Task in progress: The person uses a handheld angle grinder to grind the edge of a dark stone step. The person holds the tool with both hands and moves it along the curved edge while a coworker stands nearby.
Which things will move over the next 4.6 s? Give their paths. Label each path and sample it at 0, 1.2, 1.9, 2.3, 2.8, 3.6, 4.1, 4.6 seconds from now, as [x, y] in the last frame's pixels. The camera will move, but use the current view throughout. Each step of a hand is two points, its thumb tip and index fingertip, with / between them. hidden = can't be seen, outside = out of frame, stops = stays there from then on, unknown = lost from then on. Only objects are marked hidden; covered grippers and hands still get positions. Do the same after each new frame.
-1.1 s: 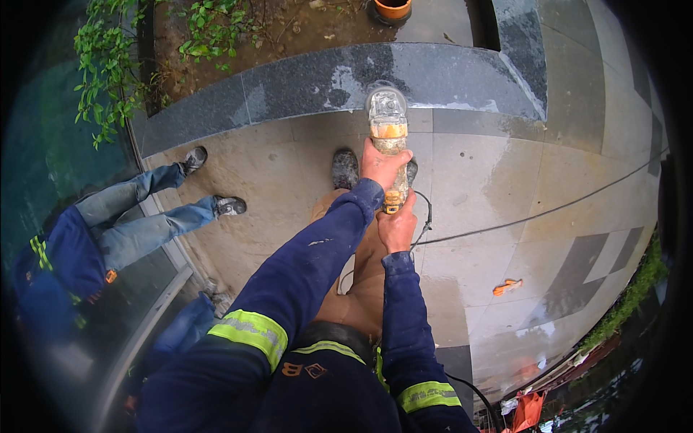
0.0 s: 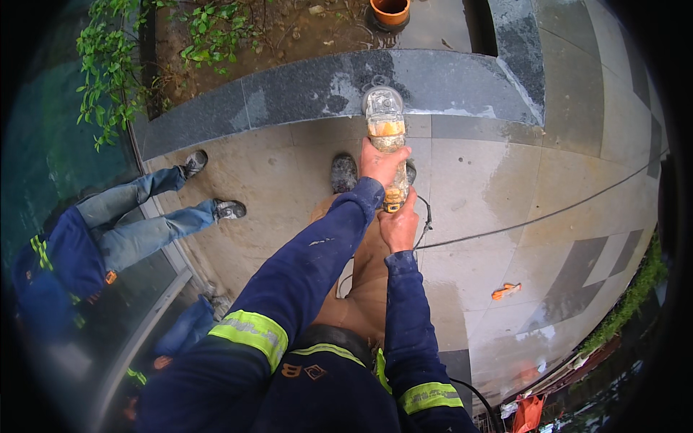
dusty orange angle grinder: [388, 146] [382, 143] [370, 149] [370, 146] [369, 143] [382, 146] [386, 143] [377, 148]
left hand: [406, 148]/[382, 137] [401, 146]/[379, 134] [390, 152]/[368, 142] [388, 149]/[367, 138] [388, 146]/[367, 136] [402, 150]/[379, 138] [405, 147]/[383, 136] [395, 151]/[374, 138]

